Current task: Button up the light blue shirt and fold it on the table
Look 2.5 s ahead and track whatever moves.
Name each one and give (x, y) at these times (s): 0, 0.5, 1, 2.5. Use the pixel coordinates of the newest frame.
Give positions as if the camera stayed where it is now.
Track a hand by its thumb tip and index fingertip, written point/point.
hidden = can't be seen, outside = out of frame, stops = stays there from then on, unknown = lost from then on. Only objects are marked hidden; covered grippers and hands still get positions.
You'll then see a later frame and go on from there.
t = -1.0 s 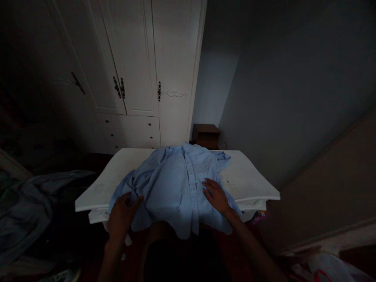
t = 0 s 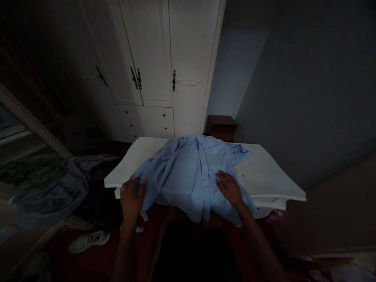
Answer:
left hand: (144, 184)/(140, 178) (136, 185)/(117, 184) (152, 164)/(152, 167) (181, 171)/(184, 166)
right hand: (217, 181)/(214, 176) (218, 181)/(215, 176) (218, 181)/(215, 176) (195, 141)/(193, 142)

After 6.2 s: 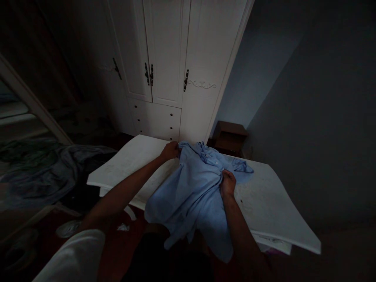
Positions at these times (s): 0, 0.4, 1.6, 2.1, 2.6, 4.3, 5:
light blue button-up shirt: (200, 188) (199, 188) (196, 190) (194, 190) (194, 192) (192, 188) (192, 185)
left hand: (179, 150)/(179, 150) (182, 137)/(184, 134) (164, 165)/(160, 166) (151, 139)/(153, 135) (162, 148)/(156, 140) (154, 151)/(157, 143) (164, 144)/(165, 141)

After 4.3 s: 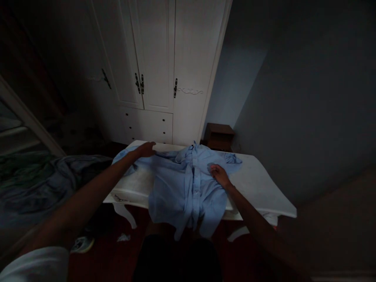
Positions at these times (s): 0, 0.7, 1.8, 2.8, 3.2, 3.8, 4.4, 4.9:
light blue button-up shirt: (192, 182) (191, 180) (189, 181) (186, 182) (184, 183) (188, 181) (189, 185) (188, 185)
left hand: (155, 153)/(156, 146) (162, 146)/(163, 143) (202, 175)/(201, 167) (161, 151)/(162, 150) (161, 144)/(161, 147) (169, 140)/(171, 138) (150, 152)/(151, 153) (140, 146)/(137, 151)
right hand: (211, 169)/(211, 168) (238, 175)/(232, 165) (284, 175)/(278, 173) (195, 158)/(193, 157) (204, 165)/(204, 168) (217, 149)/(220, 150) (214, 157)/(211, 155) (208, 146)/(206, 145)

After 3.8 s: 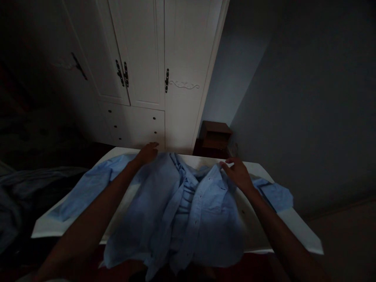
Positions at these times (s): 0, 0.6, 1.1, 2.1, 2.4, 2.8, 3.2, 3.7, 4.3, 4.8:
light blue button-up shirt: (183, 205) (184, 207) (183, 206) (175, 205) (176, 202) (175, 202) (176, 201) (176, 202) (173, 209) (170, 219)
left hand: (158, 150)/(161, 146) (134, 164)/(135, 165) (118, 158)/(116, 163) (171, 147)/(171, 144) (169, 148)/(167, 145) (179, 160)/(180, 155) (168, 168)/(167, 163) (152, 261)/(145, 244) outside outside
right hand: (220, 163)/(224, 163) (216, 171)/(211, 168) (208, 154)/(205, 152) (194, 162)/(192, 161) unknown

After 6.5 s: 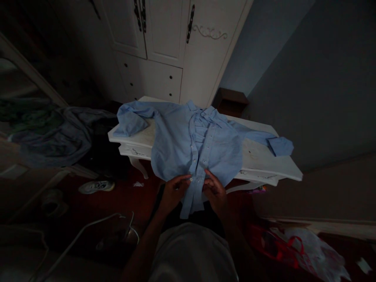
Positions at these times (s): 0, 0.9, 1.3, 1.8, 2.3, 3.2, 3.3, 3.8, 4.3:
light blue button-up shirt: (198, 141) (197, 141) (196, 141) (195, 140) (196, 138) (197, 136) (197, 136) (198, 135) (202, 134)
left hand: (190, 180)/(191, 175) (183, 183)/(181, 178) (181, 178)/(181, 176) (186, 175)/(187, 172) (189, 178)/(191, 174) (189, 173)/(192, 170) (189, 174)/(191, 170) (191, 174)/(194, 174) (199, 174)/(203, 175)
right hand: (204, 185)/(202, 172) (200, 171)/(194, 166) (195, 173)/(193, 171) (199, 179)/(190, 176) (196, 178)/(190, 176) (197, 174)/(188, 172) (196, 174)/(188, 171) (197, 176)/(191, 172) (204, 176)/(201, 176)

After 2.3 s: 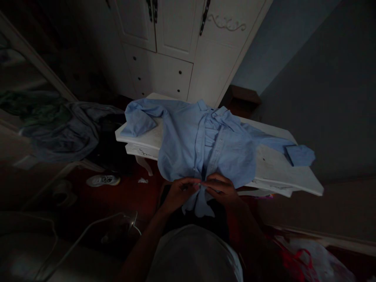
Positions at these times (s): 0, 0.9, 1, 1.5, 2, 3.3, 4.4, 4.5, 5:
light blue button-up shirt: (207, 143) (209, 140) (209, 140) (211, 140) (215, 140) stops
left hand: (199, 187)/(200, 182) (199, 182)/(201, 177) (198, 183)/(201, 178) (201, 182)/(203, 182) (211, 185)/(214, 185) (205, 178)/(207, 181) (211, 187)/(213, 183) stops
right hand: (207, 188)/(200, 185) (206, 182)/(197, 179) (206, 182)/(197, 179) (208, 185)/(201, 180) (215, 186)/(213, 187) (210, 183)/(209, 170) (214, 187)/(214, 180) (216, 187)/(215, 182) (216, 188)/(216, 177)

